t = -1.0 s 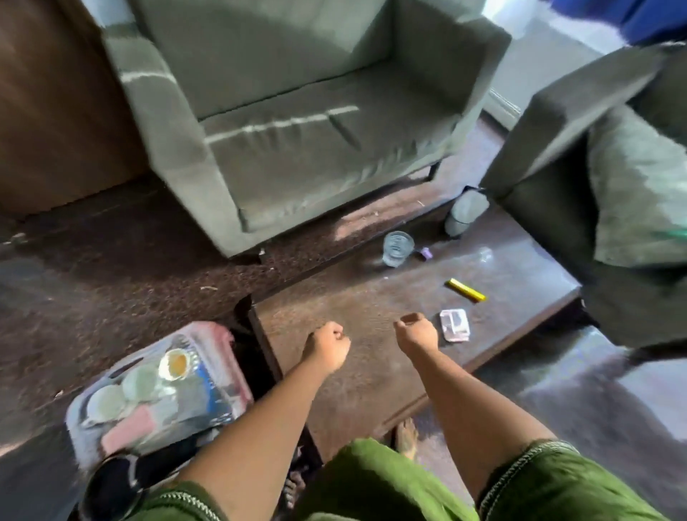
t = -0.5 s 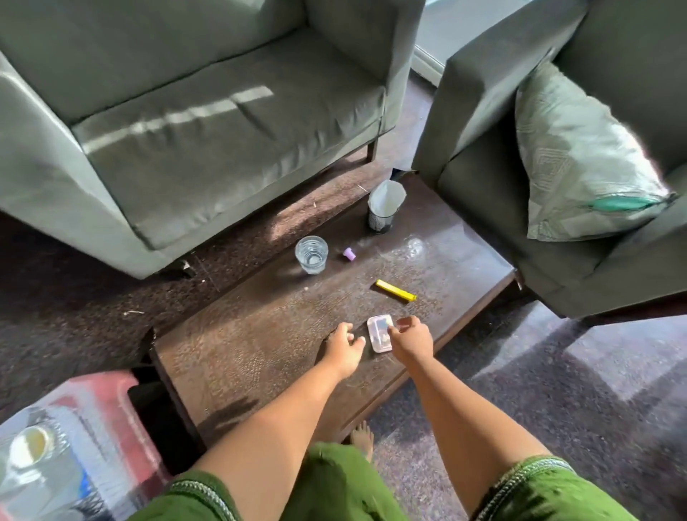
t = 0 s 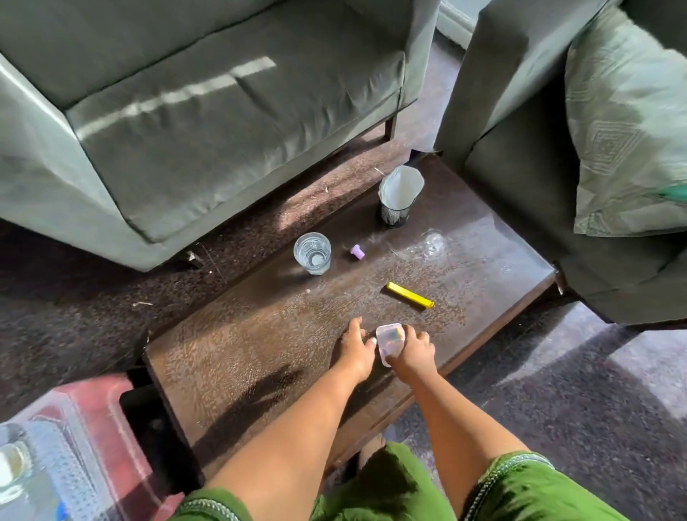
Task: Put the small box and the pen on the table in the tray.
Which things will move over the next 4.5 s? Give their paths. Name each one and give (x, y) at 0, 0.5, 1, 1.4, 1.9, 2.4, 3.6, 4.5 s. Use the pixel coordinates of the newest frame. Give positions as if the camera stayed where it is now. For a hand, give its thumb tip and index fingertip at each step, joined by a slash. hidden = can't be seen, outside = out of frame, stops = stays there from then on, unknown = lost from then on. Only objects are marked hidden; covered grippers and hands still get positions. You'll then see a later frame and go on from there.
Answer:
small pink plastic box: (390, 343) (360, 318) (248, 332) (60, 413) outside (10, 514) (31, 504) (31, 504)
left hand: (371, 341)/(362, 322) (333, 318)/(328, 333) (235, 341)/(236, 339) (10, 453)/(31, 430) outside outside outside (305, 334)/(276, 304)
right hand: (389, 351)/(407, 326) (349, 324)/(369, 307) (252, 325)/(270, 331) (71, 409)/(83, 409) outside (33, 493)/(36, 501) outside (375, 327)/(388, 311)

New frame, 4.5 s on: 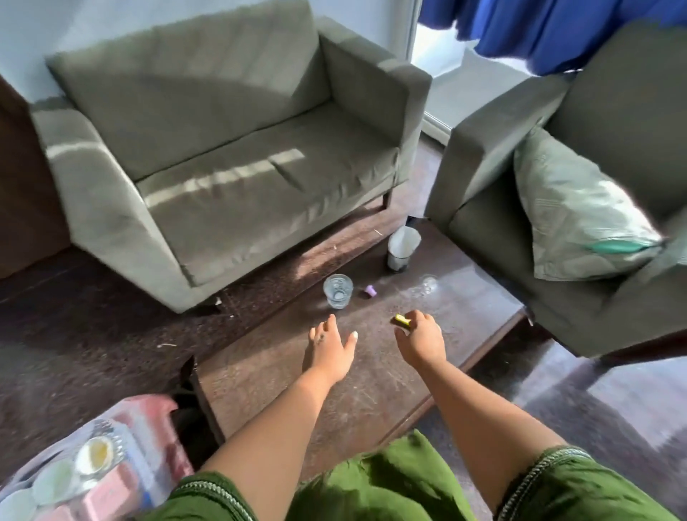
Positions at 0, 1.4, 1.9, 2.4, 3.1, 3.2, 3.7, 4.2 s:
yellow pen: (410, 324) (338, 350) (210, 392) (121, 465) (194, 467) (196, 466) (204, 473) (208, 489)
left hand: (353, 331)/(329, 314) (332, 332)/(333, 330) (160, 409)/(150, 412) outside/(33, 520) (56, 512)/(80, 484) (53, 517)/(72, 493) outside/(70, 502) (64, 517)/(70, 501)
right hand: (398, 330)/(405, 321) (352, 344)/(350, 342) (203, 395)/(206, 408) (65, 493)/(78, 481) (125, 513)/(125, 516) (124, 508)/(129, 507) (133, 496)/(137, 493) (128, 502)/(117, 511)

